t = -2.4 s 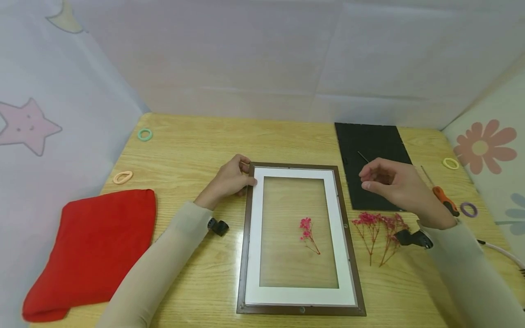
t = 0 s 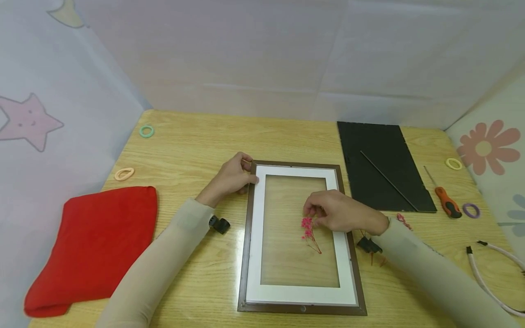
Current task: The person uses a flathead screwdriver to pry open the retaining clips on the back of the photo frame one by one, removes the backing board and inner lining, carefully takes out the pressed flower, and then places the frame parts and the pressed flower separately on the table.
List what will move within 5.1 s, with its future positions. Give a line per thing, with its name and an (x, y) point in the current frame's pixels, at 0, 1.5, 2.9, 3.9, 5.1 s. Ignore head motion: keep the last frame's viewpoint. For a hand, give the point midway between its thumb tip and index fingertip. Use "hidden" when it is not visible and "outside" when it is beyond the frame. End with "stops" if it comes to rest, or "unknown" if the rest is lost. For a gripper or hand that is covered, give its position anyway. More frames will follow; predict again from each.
small pink pressed flower sprig: (308, 231) (304, 235) (307, 225) (322, 218) (353, 212)
right hand: (302, 222) (301, 224) (306, 218) (323, 211) (355, 207)

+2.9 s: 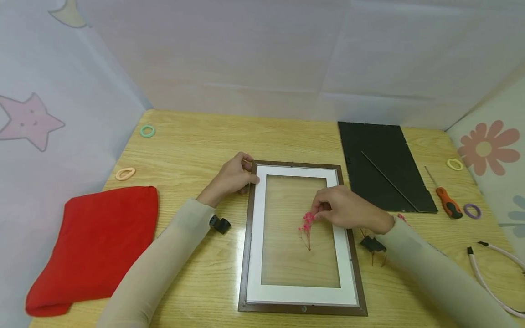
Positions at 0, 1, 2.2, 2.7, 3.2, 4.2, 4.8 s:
small pink pressed flower sprig: (308, 225) (323, 219) (354, 212) (378, 213) (401, 218) (422, 233) (423, 236)
right hand: (307, 218) (324, 211) (356, 207) (380, 210) (403, 216) (425, 227) (423, 233)

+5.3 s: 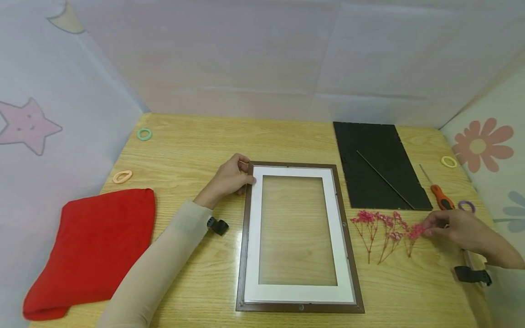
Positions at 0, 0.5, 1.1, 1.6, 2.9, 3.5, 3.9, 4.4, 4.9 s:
right hand: (416, 231) (415, 231) (414, 228) (408, 215) (309, 282) (313, 294) (314, 293) (312, 291) (310, 295)

